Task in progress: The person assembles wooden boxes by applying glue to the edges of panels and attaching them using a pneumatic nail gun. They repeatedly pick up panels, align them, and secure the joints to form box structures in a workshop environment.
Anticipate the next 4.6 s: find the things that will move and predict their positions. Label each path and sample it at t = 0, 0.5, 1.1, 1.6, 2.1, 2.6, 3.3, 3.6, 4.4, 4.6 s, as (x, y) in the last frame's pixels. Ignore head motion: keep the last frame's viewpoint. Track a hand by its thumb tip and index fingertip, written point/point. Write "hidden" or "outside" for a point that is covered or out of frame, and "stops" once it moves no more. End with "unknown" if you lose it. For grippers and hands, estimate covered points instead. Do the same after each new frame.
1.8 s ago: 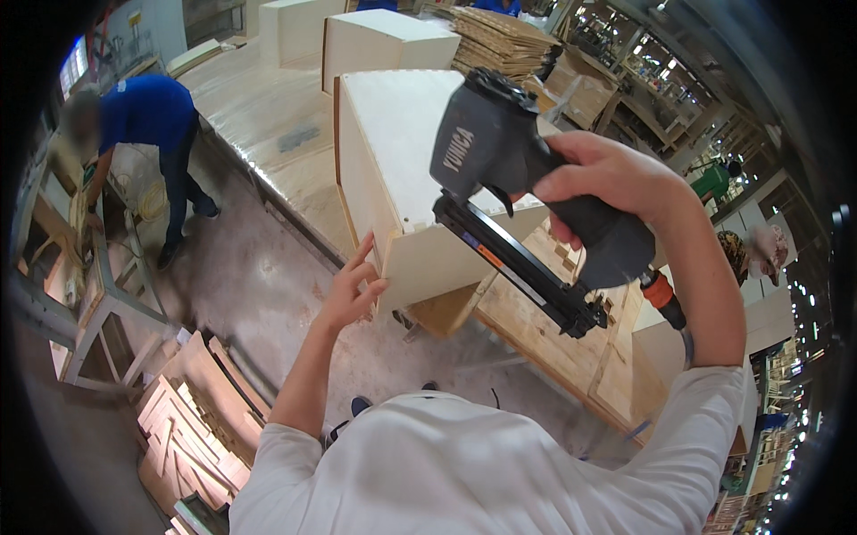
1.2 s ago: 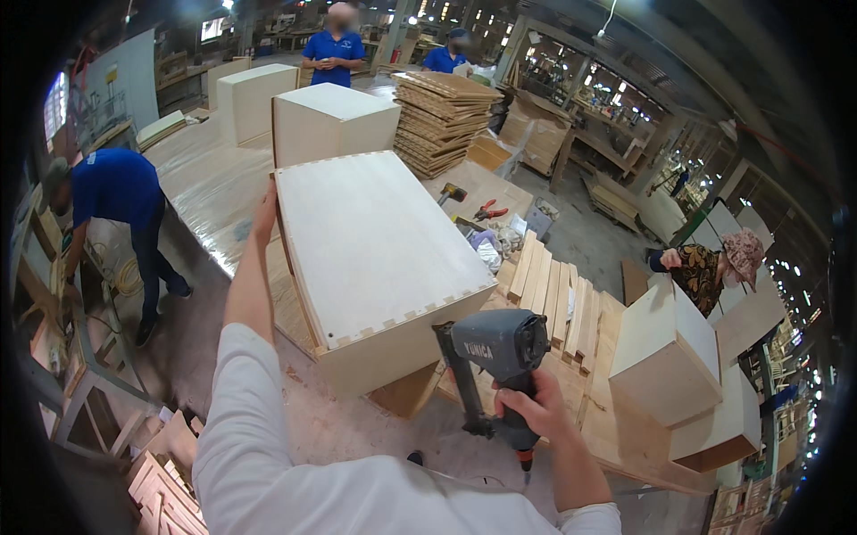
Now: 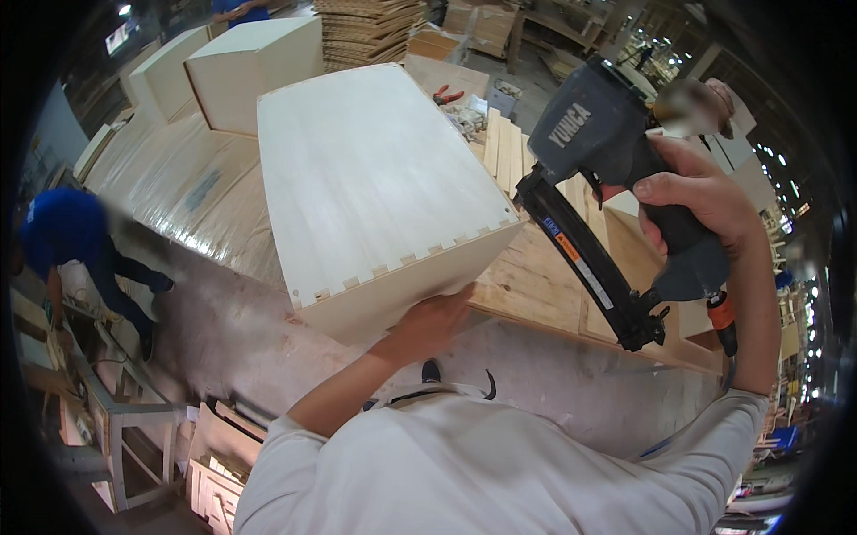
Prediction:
white wooden drawer box: (382, 201) (373, 200) (368, 200) (372, 196) (352, 202) (392, 197) (394, 158) (321, 148) (383, 136) (402, 124)
gray pneumatic nail gun: (609, 194) (610, 208) (556, 216) (521, 227) (457, 241) (643, 269) (560, 265) (558, 263) (554, 264) (552, 259)
left hand: (459, 312)/(464, 288) (338, 337)/(340, 334) (352, 322)/(340, 320) (357, 318)/(346, 312) (339, 313)/(342, 305) (310, 315)/(333, 286) (271, 201)/(259, 187) (191, 147)/(202, 146) (380, 243)/(362, 218) (338, 190)/(316, 163)
right hand: (639, 179)/(620, 166) (613, 199)/(602, 195) (585, 217)/(564, 196) (552, 235)/(536, 210) (494, 271)/(482, 225) (657, 271)/(651, 246) (557, 259)/(559, 253) (547, 253)/(550, 247) (549, 260)/(552, 255) (550, 258)/(553, 254)

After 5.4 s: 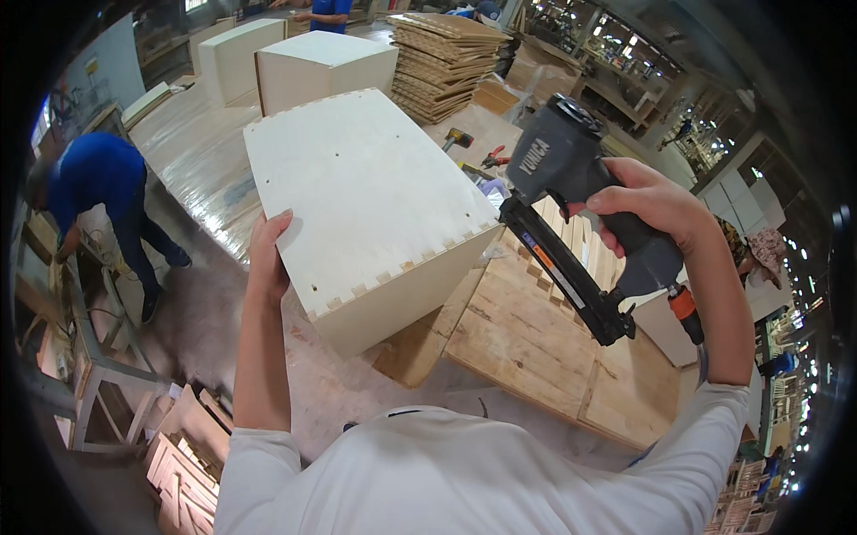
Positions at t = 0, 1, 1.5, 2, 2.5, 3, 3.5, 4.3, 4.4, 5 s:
white wooden drawer box: (368, 221) (353, 222) (352, 228) (337, 224) (326, 231) (353, 222) (312, 197) (299, 198) (300, 197) (392, 238)
gray pneumatic nail gun: (589, 214) (524, 221) (491, 232) (427, 245) (406, 267) (567, 342) (559, 362) (562, 363) (563, 364) (638, 261)
left hand: (286, 212)/(293, 200) (290, 210)/(297, 198) (290, 207)/(299, 196) (298, 205)/(304, 194) (298, 204)/(308, 194) (290, 239)/(313, 230) (335, 152)/(329, 134) (192, 232)/(203, 224) (190, 236)/(201, 228) (355, 351)/(345, 336)
right hand: (594, 202)/(583, 198) (540, 217)/(535, 214) (510, 237)/(505, 223) (451, 265)/(453, 251) (432, 292)/(439, 271) (565, 345)/(567, 330) (557, 361)/(560, 353) (560, 358)/(565, 349) (562, 358)/(567, 349) (657, 245)/(644, 237)

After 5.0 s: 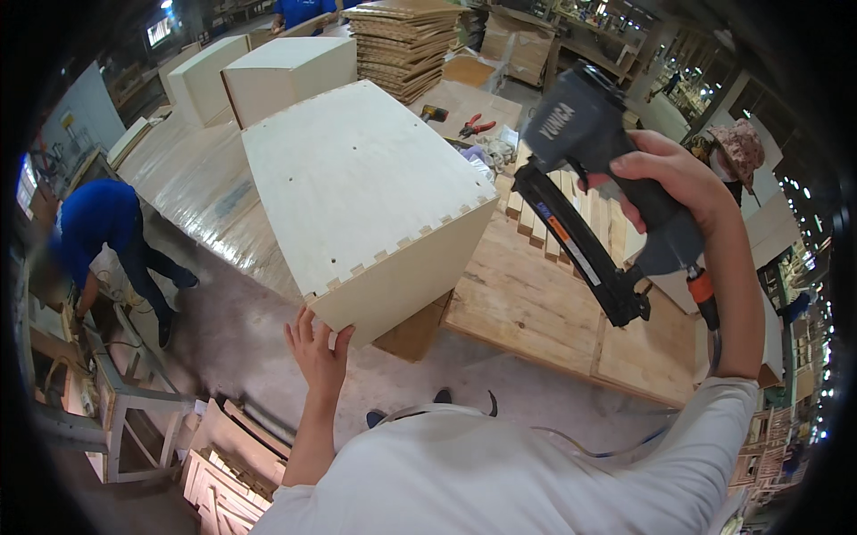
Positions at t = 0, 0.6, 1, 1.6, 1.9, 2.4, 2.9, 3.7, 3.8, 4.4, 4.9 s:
white wooden drawer box: (368, 214) (368, 214) (361, 213) (357, 208) (359, 207) (355, 210) (336, 216) (368, 207) (369, 209) (336, 182) (353, 173)
gray pneumatic nail gun: (603, 187) (562, 183) (509, 190) (470, 194) (483, 198) (418, 219) (304, 257) (578, 278) (581, 295) (562, 303) (555, 293)
left hand: (349, 329)/(337, 316) (353, 329)/(338, 318) (354, 327)/(339, 322) (358, 326)/(341, 328) (358, 325)/(342, 326) (360, 325)/(342, 328) (360, 324)/(343, 325) (341, 316)/(332, 303) (326, 318)/(324, 308) (198, 248)/(225, 238) (200, 179)/(228, 199)
right hand: (617, 164)/(607, 163) (562, 155)/(563, 161) (533, 168)/(532, 173) (504, 176)/(509, 180) (516, 177)/(517, 179) (470, 194)/(474, 191) (399, 227)/(411, 216) (583, 276)/(581, 256) (577, 292)/(580, 277) (545, 303)/(558, 284) (498, 184)/(497, 188)

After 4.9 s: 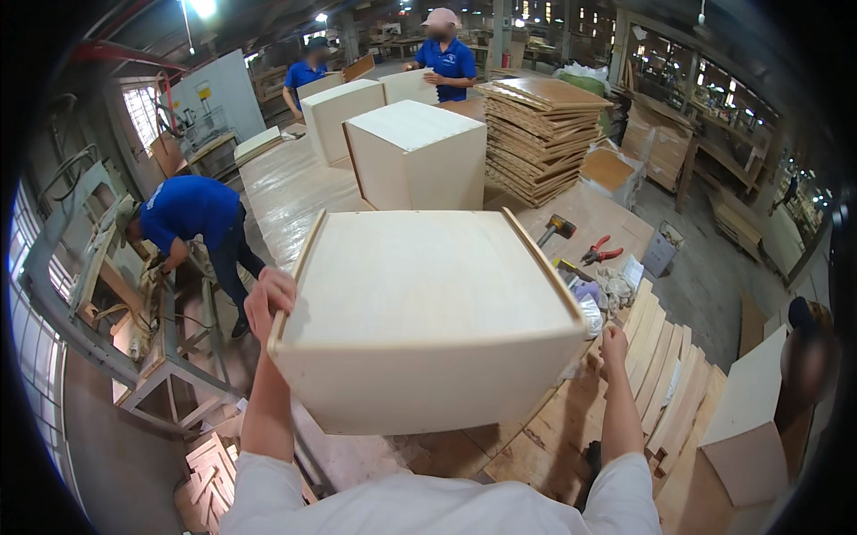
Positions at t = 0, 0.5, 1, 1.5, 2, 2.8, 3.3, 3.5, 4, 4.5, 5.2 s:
white wooden drawer box: (426, 321) (417, 341) (428, 335) (449, 338) (455, 330) (451, 342) (451, 342) (445, 341) (445, 338) (440, 332) (415, 332)
white plastic glue bag: (589, 317) (572, 319) (649, 314) (593, 417) (341, 427) (373, 422) (554, 396) (594, 385) (599, 384) (610, 361) (587, 316)
left hand: (256, 290)/(287, 311) (297, 355)/(306, 326) (299, 347)/(332, 340) (301, 405)/(320, 383) (345, 369)/(334, 327) (344, 376)/(331, 329) (333, 378)/(324, 328) (331, 377)/(324, 328) (328, 375)/(321, 329) (311, 383)/(317, 363) (278, 397)/(276, 374)
right hand: (603, 327)/(601, 330) (586, 320)/(589, 324) (662, 316)/(654, 304) (632, 379)/(607, 355) (383, 405)/(392, 380) (428, 412)/(441, 405) (584, 381)/(592, 381) (615, 366)/(622, 367) (613, 370)/(623, 368) (614, 364)/(607, 354) (671, 390)/(688, 388)

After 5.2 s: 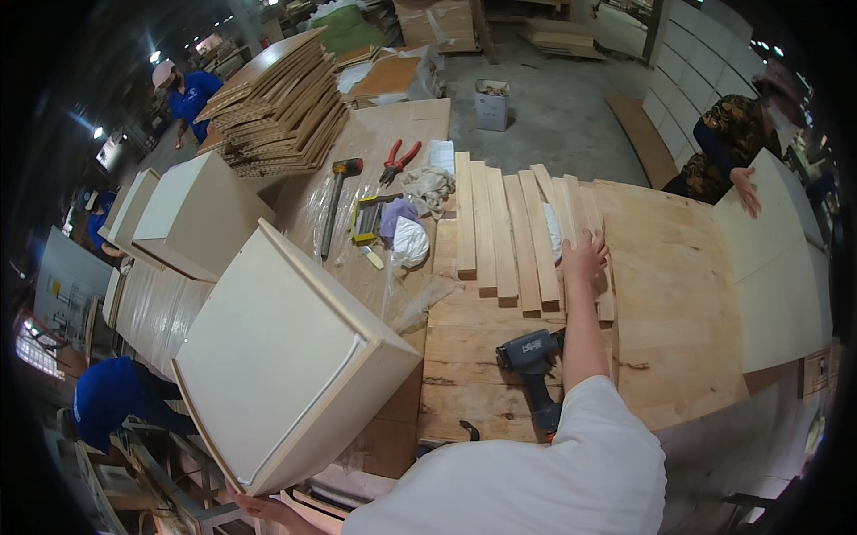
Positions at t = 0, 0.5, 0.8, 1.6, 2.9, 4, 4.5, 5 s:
white wooden drawer box: (288, 361) (281, 361) (271, 373) (261, 392) (261, 392) (257, 408) (269, 399) (270, 393)
gray pneumatic nail gun: (536, 374) (536, 374) (536, 374) (536, 374) (536, 374) (542, 373) (435, 413) (426, 408)
narrow wooden strip: (593, 247) (584, 245) (580, 214) (167, 420) (262, 465) (264, 485) (282, 477) (283, 473)
left hand: (229, 495)/(220, 478) (215, 492)/(212, 475) (209, 492)/(203, 479) (339, 509)/(300, 492) (288, 464)/(260, 440) (338, 445)/(327, 429) (329, 448)/(314, 433) (331, 449)/(315, 435)
right hand: (559, 242)/(578, 229) (556, 261)/(565, 254) (585, 220)/(586, 214) (241, 397)/(225, 366) (304, 442)/(283, 434) (541, 392)/(538, 364) (457, 432)/(426, 417) (447, 430)/(425, 423)

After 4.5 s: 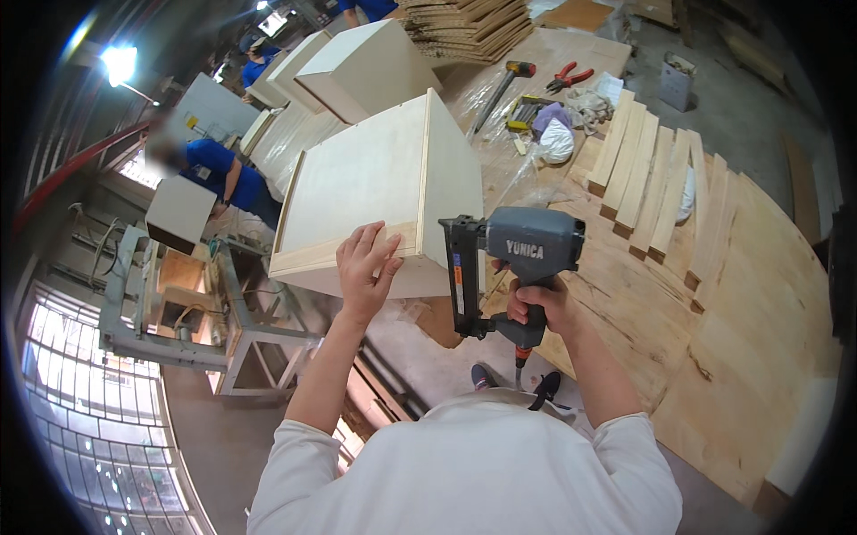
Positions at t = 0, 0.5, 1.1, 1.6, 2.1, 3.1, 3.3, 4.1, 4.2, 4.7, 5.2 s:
white wooden drawer box: (375, 201) (378, 196) (384, 197) (388, 196) (393, 200) (401, 198) (396, 198) stops
gray pneumatic nail gun: (512, 267) (507, 262) (529, 269) (502, 277) (486, 285) (443, 292) (431, 291) (402, 310) (403, 309) (398, 312) (394, 323)
narrow wooden strip: (345, 250) (347, 250) (373, 227) (373, 227) (381, 220) (394, 208) (391, 209) (383, 214) stops
left hand: (402, 256)/(397, 237) (403, 257)/(397, 240) (443, 206)/(447, 184) (436, 213)/(443, 190) (398, 224)/(406, 205) (364, 243)/(370, 222) (351, 252)/(360, 231) (333, 273)/(333, 254) (333, 273)/(333, 255) (333, 271)/(333, 255) (330, 276)/(323, 257)
right hand: (520, 293)/(502, 268) (514, 291)/(498, 277) (518, 295)/(517, 298) (485, 299)/(486, 300) (472, 305)/(474, 306) (435, 312)/(439, 310) (425, 312)/(428, 312) (398, 329)/(402, 328) (398, 327)/(403, 326) (394, 325)/(399, 323) (381, 349)/(392, 328)

